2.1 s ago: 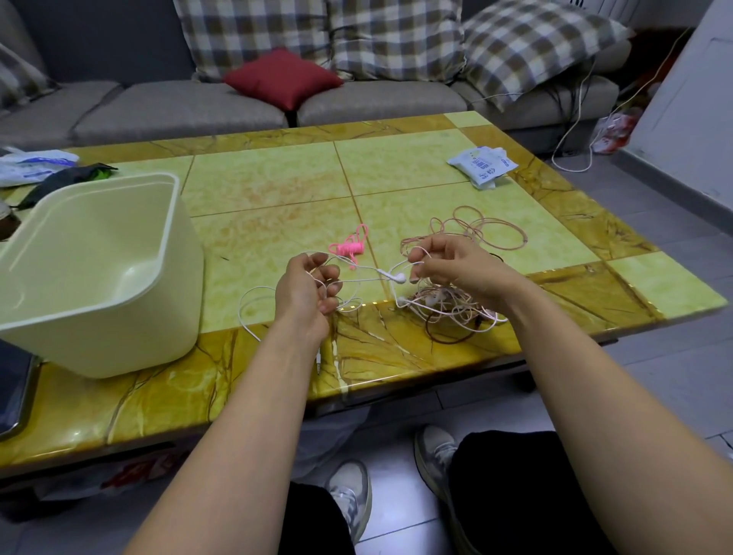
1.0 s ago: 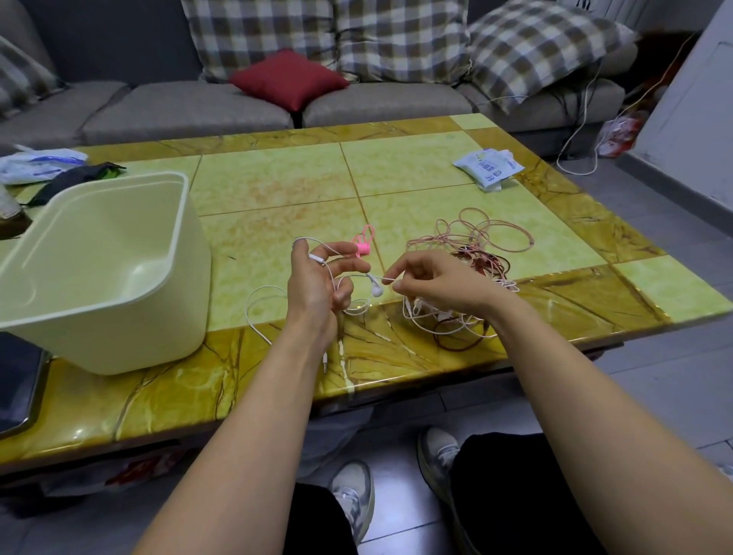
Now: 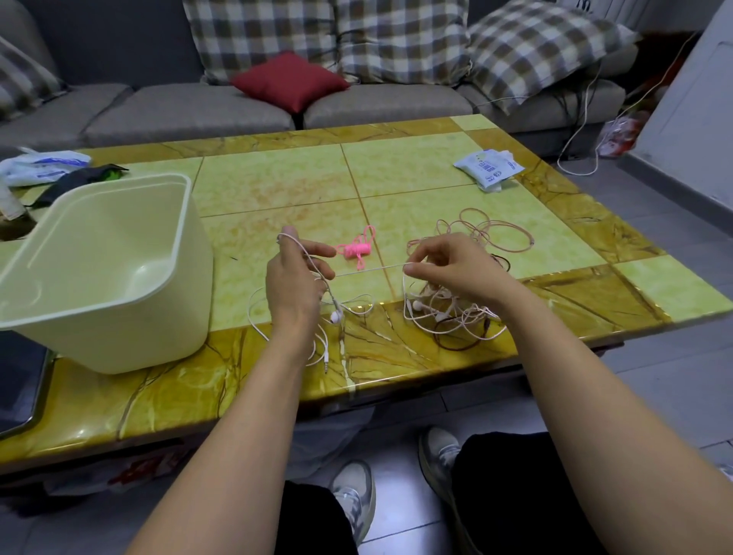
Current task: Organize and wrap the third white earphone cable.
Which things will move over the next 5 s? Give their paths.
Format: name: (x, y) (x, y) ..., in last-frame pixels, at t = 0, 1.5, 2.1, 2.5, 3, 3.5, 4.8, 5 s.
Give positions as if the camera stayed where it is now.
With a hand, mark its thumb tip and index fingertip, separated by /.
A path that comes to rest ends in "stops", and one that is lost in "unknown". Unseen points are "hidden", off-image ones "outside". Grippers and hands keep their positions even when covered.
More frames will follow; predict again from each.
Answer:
white earphone cable: (324, 300) (315, 313) (316, 311) (319, 311) (305, 299) (306, 295) (312, 319) (312, 321)
tangled pile of earphones: (462, 292) (470, 294) (472, 297) (471, 298) (489, 270) (484, 269) (500, 271) (500, 271)
left hand: (283, 226)/(335, 254) (415, 287)/(417, 294) (419, 287)/(421, 287) (415, 291)/(426, 289) (347, 265)/(368, 271) (352, 263)/(380, 255) (298, 336)/(293, 336) (309, 347)/(300, 344)
right hand: (405, 267)/(409, 272) (441, 293)/(437, 283) (442, 279)/(438, 281) (446, 272)/(454, 290) (503, 242)/(516, 208) (504, 258)/(501, 234) (376, 277)/(373, 266) (315, 329)/(324, 320)

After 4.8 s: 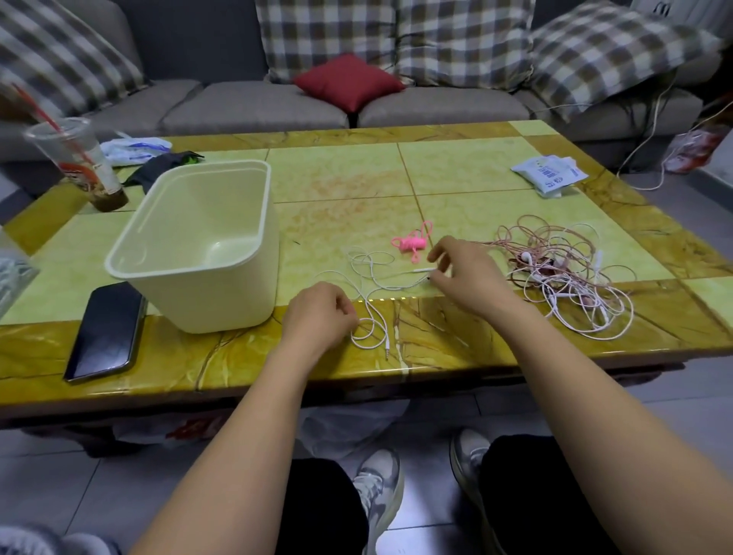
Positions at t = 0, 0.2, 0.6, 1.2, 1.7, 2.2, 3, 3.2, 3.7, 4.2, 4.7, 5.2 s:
white earphone cable: (369, 303) (370, 305) (376, 289) (409, 276) (403, 305) (457, 314) (444, 309) (442, 313) (448, 310) (441, 327) (439, 271) (412, 297)
left hand: (355, 317)/(352, 317) (364, 330)/(357, 325) (373, 256)/(372, 292) (416, 270)/(431, 287) (393, 239)/(409, 241) (423, 274)/(431, 303) (411, 261)/(424, 282) (364, 231)/(379, 238) (408, 271)/(416, 292) (371, 252)/(381, 266) (332, 251)/(345, 259) (359, 262)/(371, 278)
right hand: (433, 269)/(431, 259) (374, 312)/(382, 305) (398, 270)/(412, 279) (428, 241)/(428, 238) (425, 268)/(424, 289) (465, 244)/(459, 262) (423, 246)/(422, 262) (414, 268)/(411, 287) (421, 241)/(417, 259) (400, 299)/(403, 316) (429, 248)/(430, 256) (406, 265)/(391, 233)

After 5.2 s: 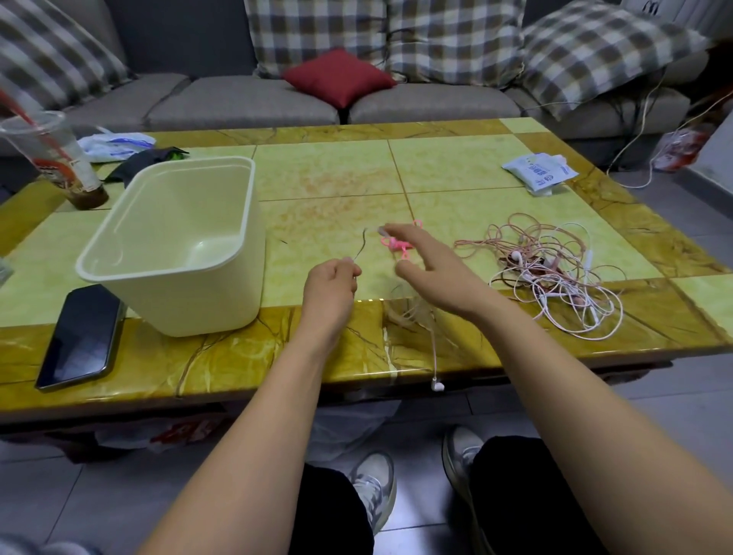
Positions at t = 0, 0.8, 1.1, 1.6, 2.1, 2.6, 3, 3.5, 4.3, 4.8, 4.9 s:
white earphone cable: (401, 298) (377, 282) (409, 292) (349, 269) (410, 295) (363, 257) (380, 276) (364, 254) (341, 254) (382, 277) (382, 279)
left hand: (346, 262)/(358, 279) (335, 236)/(355, 243) (394, 264)/(403, 293) (305, 236)/(326, 237) (376, 276)/(366, 302) (323, 240)/(323, 256) (363, 245)/(360, 278) (345, 238)/(339, 241) (327, 231)/(333, 253) (383, 255)/(380, 285) (381, 255)/(380, 284)
right hand: (394, 266)/(380, 232) (390, 290)/(391, 309) (399, 267)/(405, 286) (399, 299)/(394, 322) (447, 272)/(452, 294) (446, 265)/(451, 291) (386, 262)/(380, 231) (399, 256)/(397, 279) (428, 274)/(427, 292) (396, 279)/(386, 254) (388, 290)/(377, 281)

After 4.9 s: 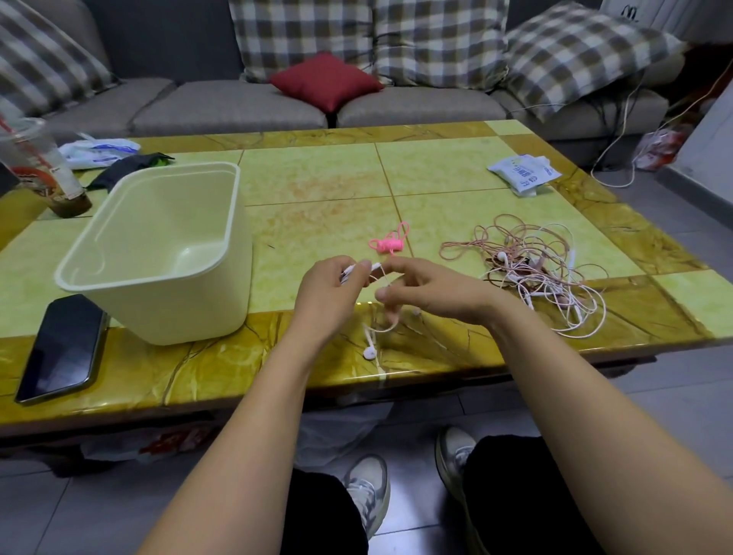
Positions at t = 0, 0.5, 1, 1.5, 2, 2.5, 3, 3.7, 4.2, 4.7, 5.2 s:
white earphone cable: (369, 283) (382, 289) (368, 283) (378, 271) (378, 252) (388, 270) (392, 285) (364, 264) (366, 256) stops
left hand: (368, 258)/(367, 288) (379, 266)/(384, 287) (367, 253)/(380, 274) (368, 248)/(387, 273) (357, 253)/(370, 260) (354, 249)/(389, 278) (379, 266)/(387, 287) (339, 251)/(358, 260) (347, 249)/(367, 256) (345, 252)/(369, 257) (354, 257)/(373, 256)
right hand: (375, 293)/(364, 284) (400, 246)/(397, 272) (379, 267)/(364, 284) (382, 257)/(379, 271) (395, 238)/(388, 260) (398, 243)/(399, 270) (389, 258)/(396, 285) (385, 272)/(380, 295) (374, 264)/(355, 275) (376, 253)/(350, 257) (383, 251)/(362, 260)

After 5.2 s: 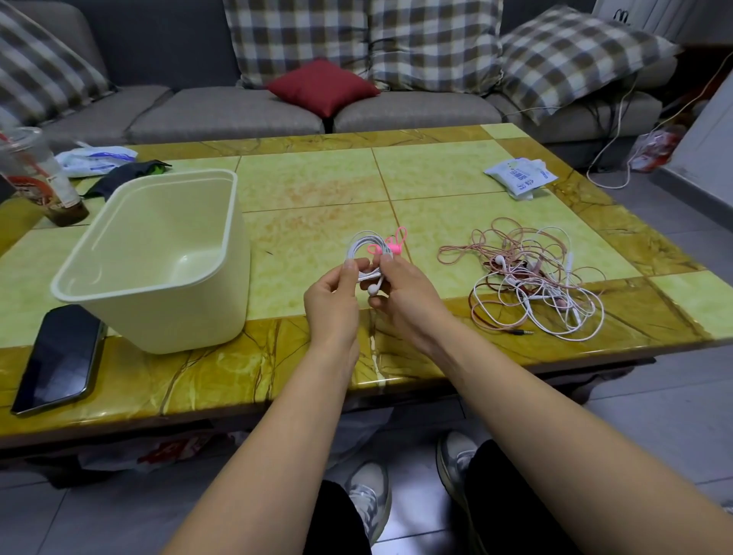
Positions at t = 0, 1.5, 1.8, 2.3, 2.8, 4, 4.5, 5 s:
white earphone cable: (368, 259) (379, 311) (374, 304) (370, 298) (378, 315) (340, 276) (358, 288) (367, 280)
bunch of pink cable ties: (391, 247) (391, 247) (391, 247) (391, 247) (391, 247) (400, 256) (390, 278) (391, 271)
left hand: (352, 263)/(371, 262) (375, 274)/(371, 310) (366, 278)/(380, 305) (359, 279)/(377, 306) (374, 285)/(370, 296) (324, 278)/(329, 277) (347, 290)/(347, 291) (386, 269)/(384, 282)
right hand: (381, 256)/(360, 266) (385, 292)/(363, 247) (380, 289)/(351, 289) (374, 284)/(375, 301) (374, 284)/(379, 308) (395, 266)/(392, 260) (394, 275)/(374, 291) (388, 272)/(391, 276)

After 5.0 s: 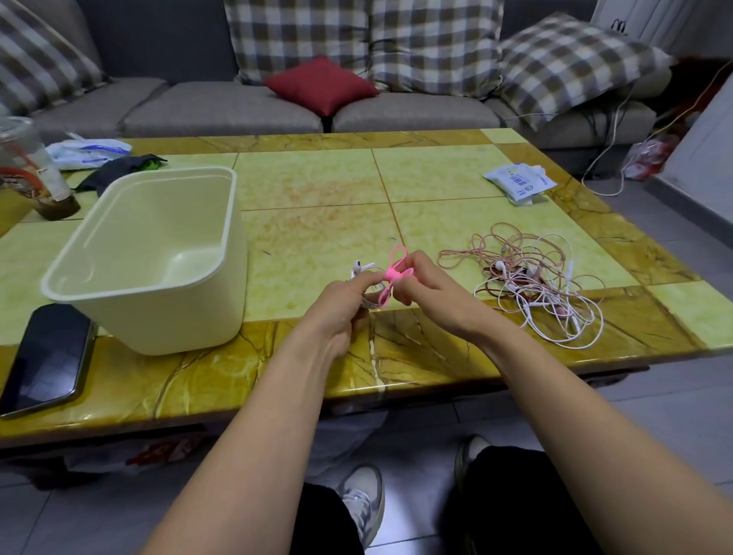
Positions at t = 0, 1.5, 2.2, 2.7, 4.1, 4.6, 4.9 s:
white earphone cable: (368, 284) (342, 265) (340, 270) (349, 277) (386, 305) (394, 312) (418, 334)
bunch of pink cable ties: (394, 276) (419, 255) (417, 258) hidden (417, 257) stops
single pink cable tie: hidden (368, 265) (364, 270) (374, 290) (425, 308) (416, 323) (422, 270)
left hand: (388, 273)/(385, 286) (368, 268)/(334, 275) (369, 269)/(333, 279) (381, 280)/(350, 288) (411, 335)/(375, 317) (426, 326)/(398, 331) (414, 314)/(404, 330)
right hand: (390, 276)/(392, 281) (411, 251)/(409, 244) (426, 264)/(413, 235) (372, 301)/(373, 281) (409, 324)/(408, 317) (422, 324)/(422, 325) (423, 273)/(420, 269)

